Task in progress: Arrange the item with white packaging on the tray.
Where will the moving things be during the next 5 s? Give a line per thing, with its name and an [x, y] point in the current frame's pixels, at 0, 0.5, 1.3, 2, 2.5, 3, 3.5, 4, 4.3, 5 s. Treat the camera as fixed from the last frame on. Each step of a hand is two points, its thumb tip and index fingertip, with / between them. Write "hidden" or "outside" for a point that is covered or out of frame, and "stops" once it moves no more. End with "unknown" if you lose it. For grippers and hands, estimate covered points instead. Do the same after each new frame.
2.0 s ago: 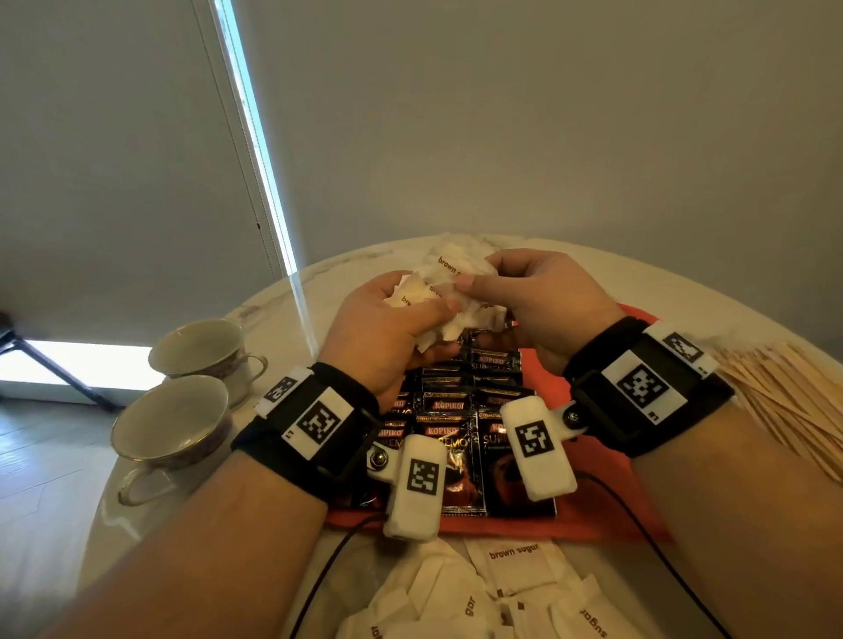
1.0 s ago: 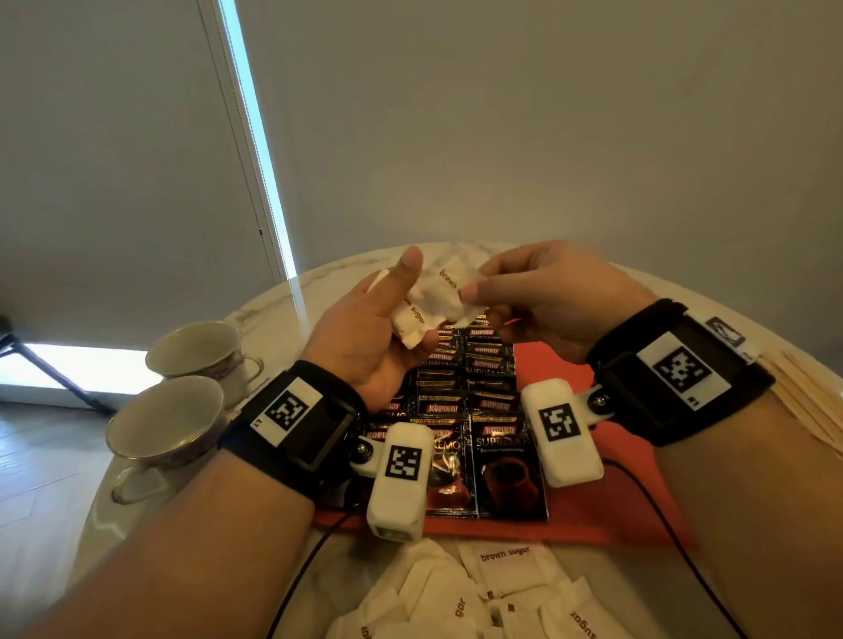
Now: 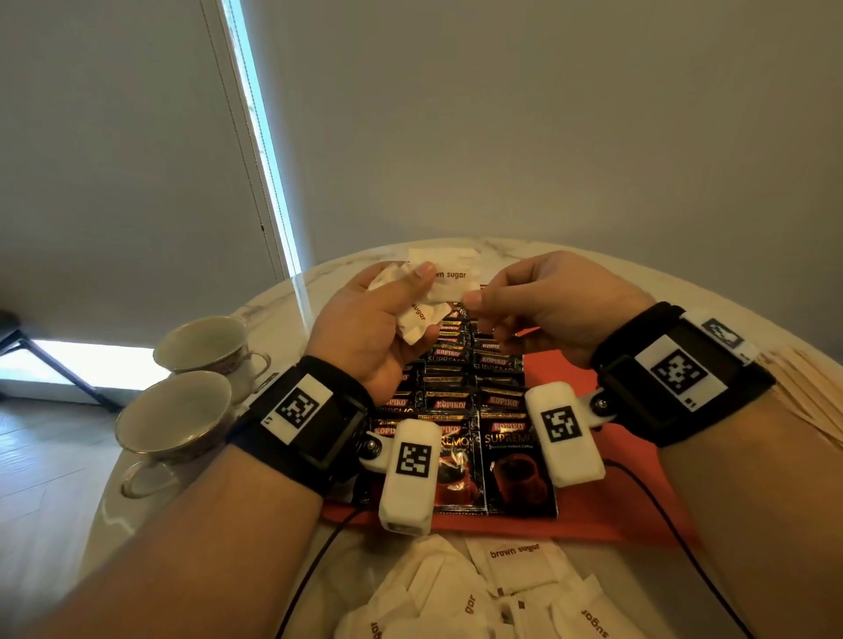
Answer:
bunch of white sugar packets: [416, 311] [410, 305] [410, 306] [430, 307] [407, 293] [410, 313] [413, 299] stops
white brown sugar packet: [445, 274] [532, 272] [528, 303] hidden hidden hidden [527, 307] hidden hidden hidden
white brown sugar packet: hidden hidden hidden hidden [450, 284] [457, 298] [537, 276] [528, 308] [526, 308] hidden
left hand: [430, 265]/[423, 267] [424, 271]/[418, 273] [422, 275]/[417, 275] [433, 302]/[433, 279] [447, 295]/[426, 259] [435, 275]/[434, 272] [416, 283]/[410, 273] [417, 293]/[409, 274] [416, 290]/[410, 274] [448, 312]/[433, 284]
right hand: [461, 303]/[477, 309] [542, 292]/[549, 286] [546, 313]/[545, 318] [503, 278]/[500, 292] [452, 289]/[459, 281] [453, 280]/[466, 279] [556, 287]/[560, 274] [548, 323]/[544, 315] [550, 307]/[547, 310] [455, 323]/[460, 312]

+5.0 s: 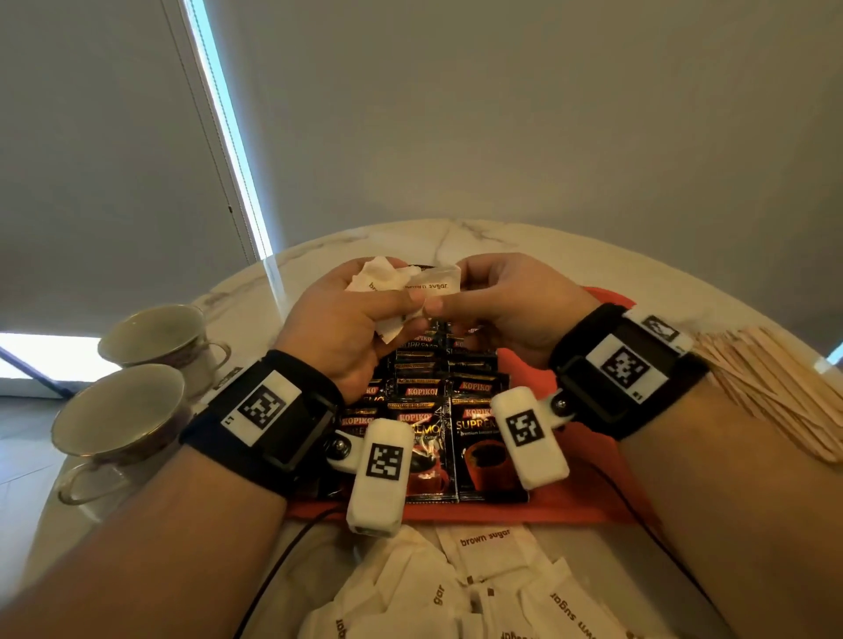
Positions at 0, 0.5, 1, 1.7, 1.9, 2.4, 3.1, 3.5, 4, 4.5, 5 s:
bunch of white sugar packets: [381, 283] [380, 293] [366, 269] [381, 281] [374, 279] [374, 289] [376, 293] [397, 300] [395, 294] [387, 291] [381, 293]
white brown sugar packet: [436, 285] [440, 270] [431, 271] [454, 291] [440, 281] [519, 300] [506, 297] [506, 298] hidden hidden hidden
white brown sugar packet: hidden hidden hidden hidden hidden hidden hidden hidden [450, 294] [457, 293] [439, 276]
left hand: [419, 295]/[402, 267] [399, 253]/[394, 255] [407, 282]/[389, 247] [425, 298]/[405, 266] [414, 289]/[391, 258] [405, 285]/[381, 259] [395, 289]/[383, 267] [410, 306]/[404, 274] [406, 281]/[419, 268] [433, 282]/[429, 275] [418, 267]/[413, 263]
right hand: [425, 307]/[432, 296] [437, 288]/[442, 279] [444, 273]/[443, 272] [456, 227]/[448, 249] [445, 286]/[445, 274] [524, 306]/[532, 298] [513, 315]/[510, 320] [511, 274]/[508, 277] [451, 268]/[453, 271] [441, 251]/[445, 253] [448, 248]/[455, 259]

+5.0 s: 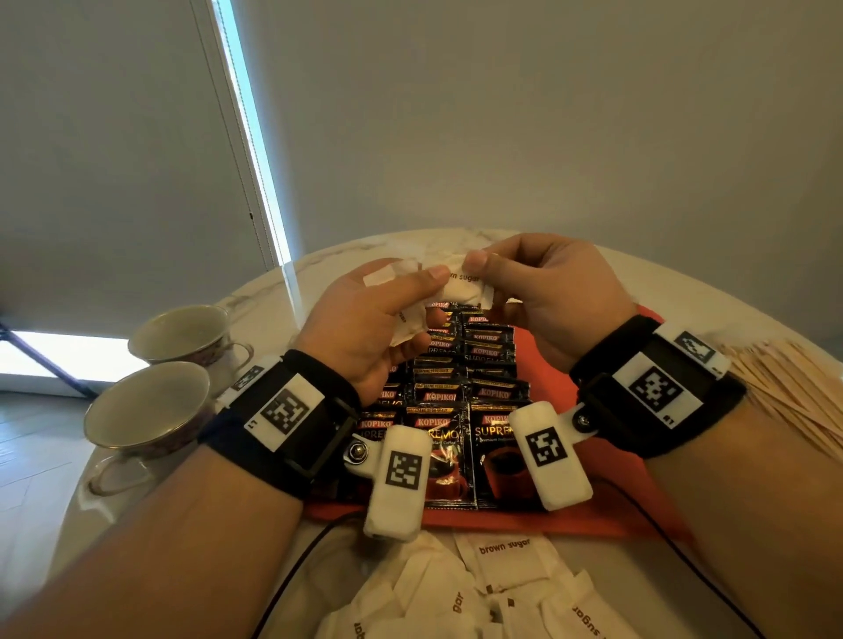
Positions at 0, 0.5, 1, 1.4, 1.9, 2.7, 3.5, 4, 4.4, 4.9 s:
bunch of white sugar packets: [402, 298] [387, 291] [386, 294] [385, 293] [389, 297] [424, 310] [408, 325] [399, 310] stops
white brown sugar packet: [460, 282] [441, 280] [541, 301] [527, 310] [525, 312] hidden hidden [527, 320] hidden hidden
white brown sugar packet: hidden hidden hidden hidden hidden [451, 292] [447, 291] [545, 294] [529, 316] [526, 320]
left hand: [439, 272]/[434, 269] [418, 262]/[412, 259] [416, 263]/[413, 264] [413, 263]/[410, 264] [414, 270]/[412, 272] [437, 264]/[424, 283] [425, 262]/[431, 270] [407, 268]/[402, 271] [402, 271]/[402, 272] [402, 269]/[397, 267]
right hand: [470, 255]/[476, 266] [460, 297]/[473, 293] [563, 318]/[566, 313] [544, 324]/[547, 328] [539, 331]/[531, 330] [442, 314]/[460, 299] [468, 293]/[473, 288] [567, 305]/[573, 294] [547, 322]/[548, 325] [540, 321]/[539, 324]

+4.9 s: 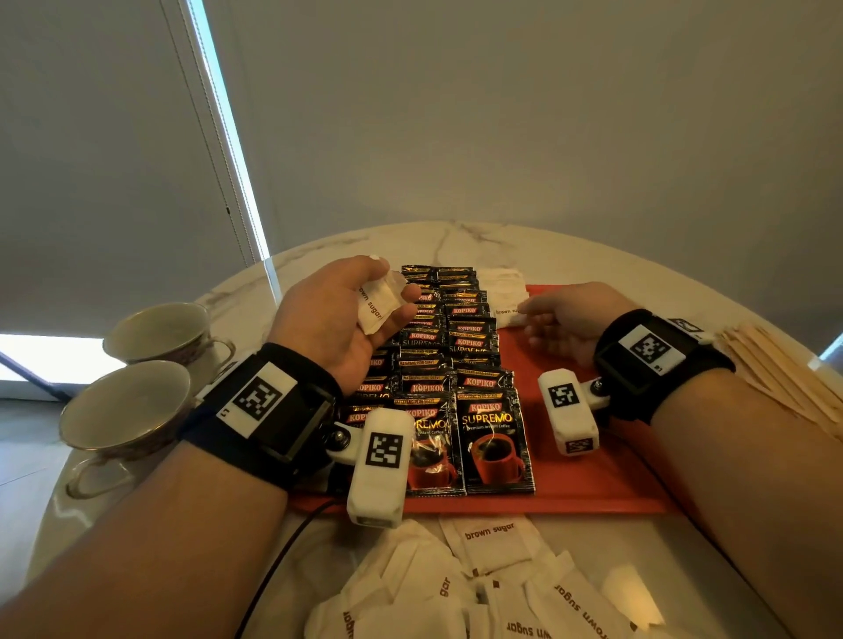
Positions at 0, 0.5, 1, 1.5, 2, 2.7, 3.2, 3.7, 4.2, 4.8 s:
bunch of white sugar packets: [379, 300] [385, 307] [404, 300] [383, 277] [379, 288] [365, 278] [369, 278] [379, 293] [412, 286] [394, 283]
white brown sugar packet: hidden hidden hidden [429, 291] [433, 287] [531, 301] [512, 319] [506, 313] hidden hidden
left hand: [384, 263]/[379, 260] [389, 274]/[388, 268] [390, 286]/[398, 266] [418, 278]/[396, 255] [402, 253]/[404, 260] [383, 269]/[380, 260] [388, 272]/[380, 259] [379, 291]/[392, 268] [423, 285]/[417, 264] [432, 303]/[425, 269]
right hand: [522, 312]/[521, 315] [511, 328]/[500, 320] [533, 303]/[531, 309] [428, 311]/[447, 311] [448, 284]/[456, 285] [551, 315]/[551, 313] [527, 324]/[539, 333] [508, 319]/[505, 324] [453, 287]/[459, 291] [458, 275]/[467, 284]

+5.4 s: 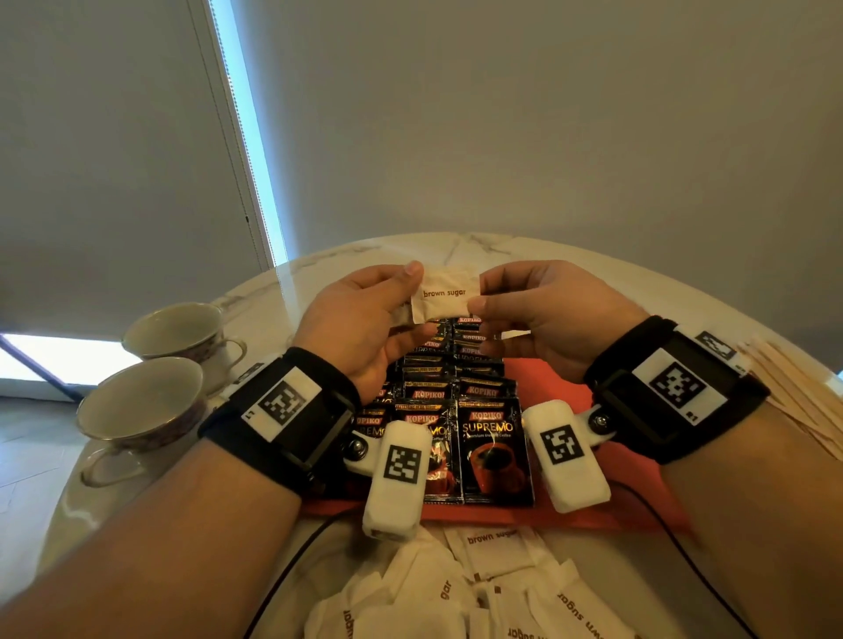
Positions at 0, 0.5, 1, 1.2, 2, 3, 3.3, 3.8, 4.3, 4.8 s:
white brown sugar packet: [445, 294] [541, 304] [519, 331] [519, 332] hidden hidden [524, 338] hidden hidden hidden
white brown sugar packet: hidden [396, 289] [394, 292] [394, 292] [430, 300] [464, 280] [470, 278] [534, 332] [526, 337] [522, 338]
left hand: [417, 262]/[420, 274] [401, 294]/[398, 267] [401, 289]/[396, 264] [402, 289]/[396, 264] [428, 283]/[413, 284] [445, 304]/[450, 266] [445, 305]/[447, 252] [421, 298]/[418, 252] [425, 304]/[422, 260] [424, 304]/[419, 262]
right hand: [467, 310]/[470, 298] [562, 324]/[565, 317] [539, 345]/[547, 346] [538, 334]/[547, 344] [465, 283]/[457, 296] [473, 278]/[475, 276] [495, 283]/[497, 274] [555, 341]/[552, 334] [547, 341]/[544, 331] [532, 345]/[527, 351]

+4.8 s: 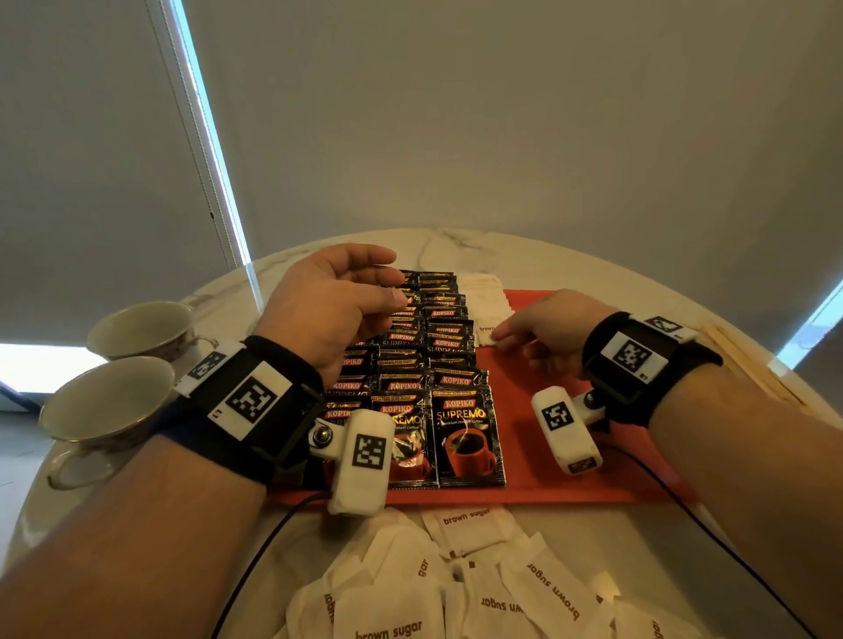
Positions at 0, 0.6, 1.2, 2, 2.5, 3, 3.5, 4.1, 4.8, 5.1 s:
white brown sugar packet: [493, 329] [497, 348] [504, 383] [504, 383] hidden hidden hidden hidden hidden hidden
handful of white sugar packets: hidden [409, 631] [353, 632] [309, 481] [394, 384] [420, 339] [471, 257] [447, 277] [376, 272] [391, 291]
small bunch of white sugar packets: hidden hidden hidden hidden [355, 575] [382, 520] [330, 284] hidden hidden hidden
left hand: [397, 298]/[392, 257] [404, 380]/[407, 371] outside [320, 568]/[306, 509] [389, 530]/[342, 435] [405, 544]/[364, 488] [344, 298]/[348, 269] [468, 272]/[439, 272] [382, 274]/[381, 248] [395, 266]/[405, 260]
right hand: [502, 336]/[498, 342] [426, 488]/[416, 439] outside/[341, 584] [288, 609]/[269, 450] [373, 459]/[361, 393] [402, 409]/[388, 354] [435, 300]/[420, 283] [430, 324]/[410, 300] [421, 278]/[426, 246] [429, 267]/[426, 245]

